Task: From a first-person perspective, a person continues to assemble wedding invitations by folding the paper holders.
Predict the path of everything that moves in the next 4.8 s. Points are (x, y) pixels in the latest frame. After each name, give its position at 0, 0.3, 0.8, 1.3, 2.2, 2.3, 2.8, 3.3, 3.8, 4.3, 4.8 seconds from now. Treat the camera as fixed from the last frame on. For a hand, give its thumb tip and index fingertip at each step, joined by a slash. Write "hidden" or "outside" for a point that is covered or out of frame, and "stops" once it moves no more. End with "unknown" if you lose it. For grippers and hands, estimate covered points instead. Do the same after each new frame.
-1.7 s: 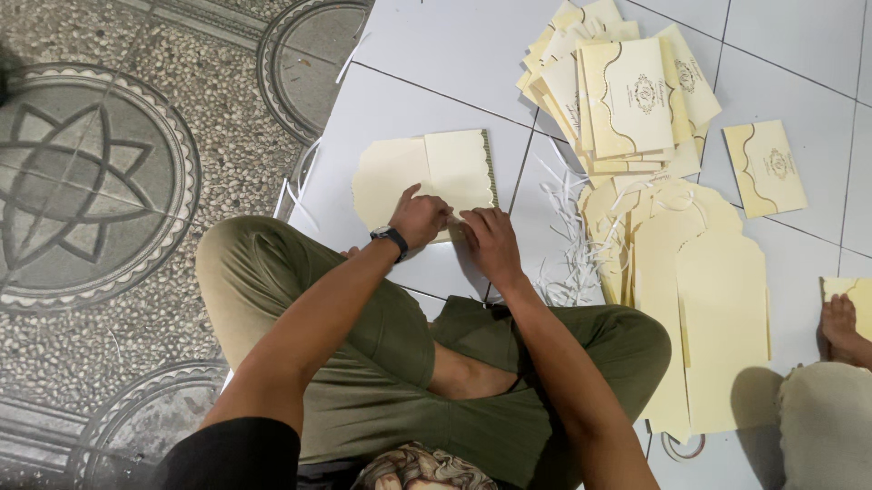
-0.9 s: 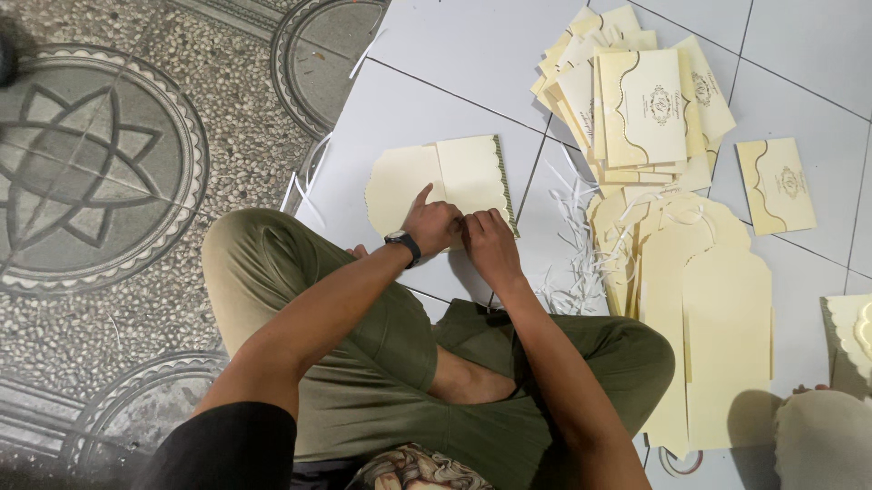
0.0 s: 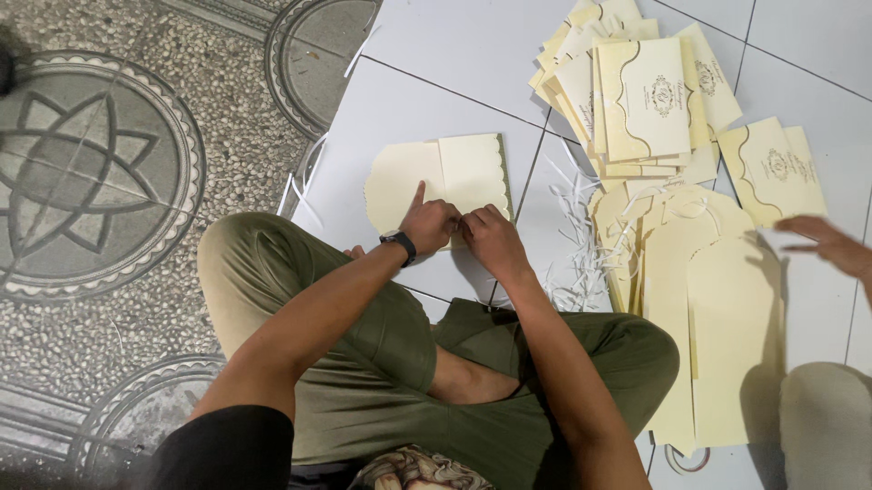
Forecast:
cream invitation holder with gold print: (437, 186) (438, 187) (438, 186) (437, 185) (437, 185) (437, 184) (437, 184) (440, 183) (427, 185) (441, 211) (437, 212)
white tape backing strip: hidden hidden (479, 226) (596, 252) hidden hidden hidden hidden hidden hidden hidden
left hand: (454, 227)/(460, 223) (454, 226)/(459, 223) (458, 222)/(460, 221) (458, 223)/(458, 222) (457, 242)/(460, 233) (456, 243)/(462, 232) (452, 242)/(461, 240) (472, 247)/(481, 218) (461, 234)/(467, 196) (456, 251)/(480, 223) (480, 244)/(488, 205)
right hand: (465, 224)/(465, 221) (464, 225)/(464, 219) (489, 223)/(492, 224) (623, 241)/(613, 243) (489, 240)/(482, 235) (490, 240)/(482, 235) (487, 247)/(480, 236) (507, 271)/(495, 233) (468, 288)/(453, 278) (495, 229)/(505, 215) (499, 223)/(504, 205)

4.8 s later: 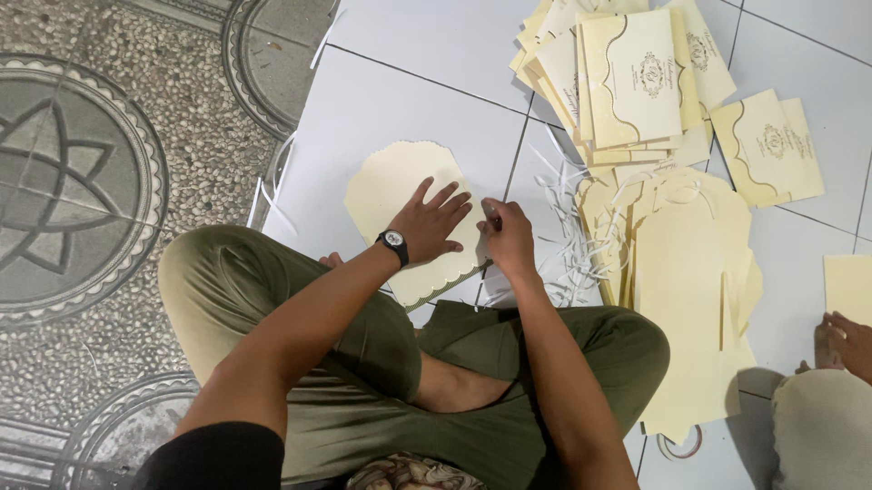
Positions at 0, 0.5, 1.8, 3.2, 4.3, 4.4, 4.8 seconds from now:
white tape backing strip: hidden hidden hidden (469, 230) (480, 231) (490, 232) (590, 230)
left hand: (461, 249)/(468, 207) (452, 226)/(459, 192) (465, 231)/(464, 228) (464, 232)/(463, 228) (463, 225)/(463, 222) (460, 220)/(460, 221) (443, 204)/(440, 206)
right hand: (481, 223)/(486, 204) (499, 255)/(489, 236) (466, 232)/(471, 199) (473, 237)/(483, 191) (486, 228)/(499, 188) (497, 222)/(512, 189) (603, 225)/(618, 225)

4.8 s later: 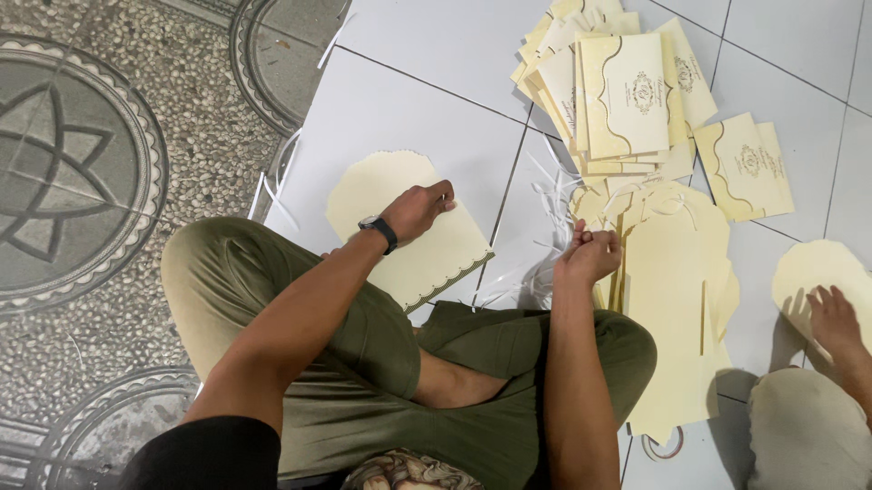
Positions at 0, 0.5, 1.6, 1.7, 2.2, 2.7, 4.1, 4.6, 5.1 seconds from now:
cream invitation holder with gold print: (409, 226) (403, 230) (411, 195) (411, 195) (410, 194) (407, 193) (433, 178) (476, 202) (464, 225)
left hand: (448, 205)/(445, 208) (445, 201)/(441, 198) (459, 245)/(439, 208) (459, 246)/(440, 208) (458, 246)/(454, 213) (460, 246)/(455, 214) (460, 227)/(427, 190) (438, 194)/(437, 170) (435, 193)/(446, 178)
right hand: (597, 232)/(611, 232) (471, 230)/(484, 222) (472, 222)/(483, 218) (469, 220)/(486, 197) (467, 205)/(471, 162) (462, 197)/(459, 183) (494, 219)/(492, 213) (523, 223)/(528, 204) (519, 227)/(524, 213)

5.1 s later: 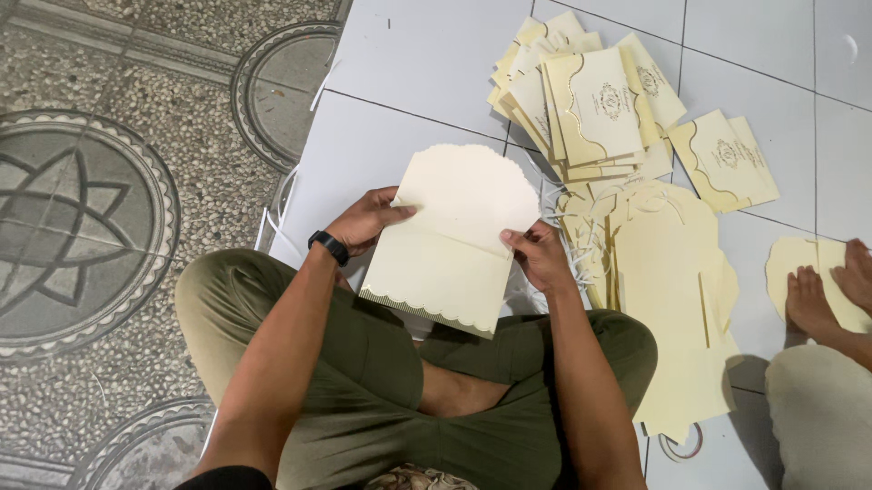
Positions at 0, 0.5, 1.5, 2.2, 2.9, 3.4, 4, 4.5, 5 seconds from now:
cream invitation holder with gold print: (451, 238) (444, 247) (446, 267) (448, 217) (422, 221) (423, 226) (426, 232) (472, 202) (595, 123)
left hand: (418, 209)/(428, 195) (409, 219)/(414, 219) (402, 212)/(415, 208) (410, 208)/(427, 191) (400, 263)/(412, 205) (388, 277)/(404, 201) (398, 250)/(400, 184) (404, 195)/(417, 210) (416, 273)/(401, 206)
right hand: (505, 236)/(508, 223) (503, 223)/(513, 211) (505, 243)/(503, 229) (493, 233)/(489, 218) (432, 253)/(427, 212) (452, 269)/(441, 200) (470, 268)/(476, 206) (496, 226)/(505, 220) (621, 225)/(620, 221)

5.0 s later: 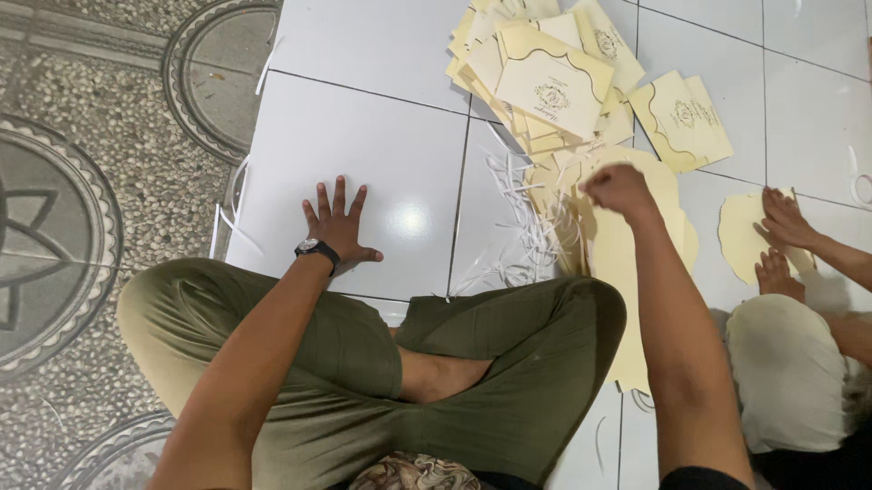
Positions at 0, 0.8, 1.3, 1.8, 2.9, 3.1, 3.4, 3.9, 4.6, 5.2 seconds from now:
cream invitation holder with scalloped flap: (640, 265) (650, 91) (406, 158) (405, 200) (391, 191) (385, 189) (390, 177) (393, 157) (392, 151) (392, 150)
left hand: (384, 257)/(362, 190) (428, 230)/(422, 172) (377, 170)/(374, 162) (351, 177)/(340, 172) (343, 207)/(327, 197) (335, 205)/(321, 201) (336, 233)/(347, 217) (356, 211)/(346, 213) (355, 208)/(350, 182) (372, 214)/(355, 178)
right hand: (586, 192)/(585, 188) (594, 148)/(597, 148) (499, 165)/(518, 143) (460, 213)/(472, 182) (469, 237)/(449, 211) (448, 235)/(437, 220) (458, 232)/(442, 218) (438, 208)/(451, 191) (441, 203)/(439, 177) (425, 204)/(441, 179)

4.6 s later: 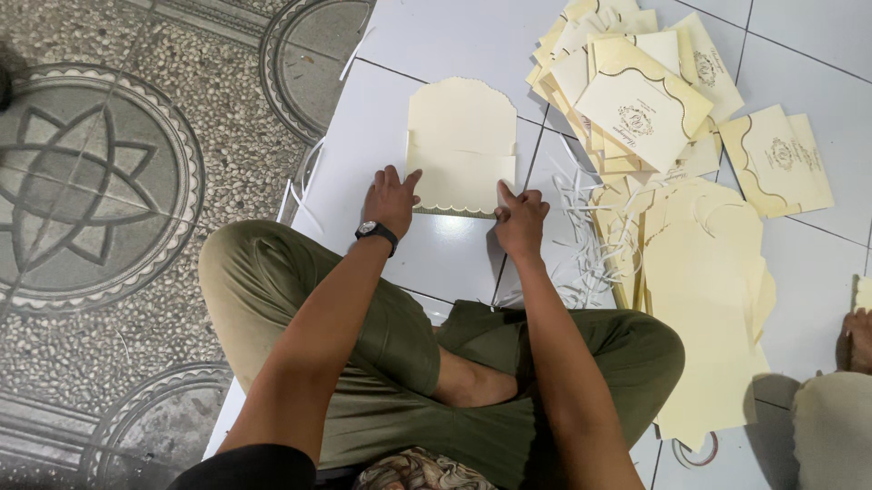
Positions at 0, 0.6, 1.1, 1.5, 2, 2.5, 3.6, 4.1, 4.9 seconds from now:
cream invitation holder with scalloped flap: (462, 148) (462, 147) (459, 149) (449, 163) (433, 180) (429, 192) stops
left hand: (415, 200)/(414, 174) (431, 209)/(420, 170) (415, 210)/(425, 171) (430, 231)/(425, 195) (423, 232)/(431, 224) (451, 244)/(454, 230) (451, 224)/(454, 224) stops
right hand: (500, 208)/(502, 182) (486, 206)/(505, 183) (493, 212)/(505, 188) (512, 217)/(503, 201) (461, 247)/(454, 237) (479, 235)/(473, 227) (466, 226)/(463, 222) stops

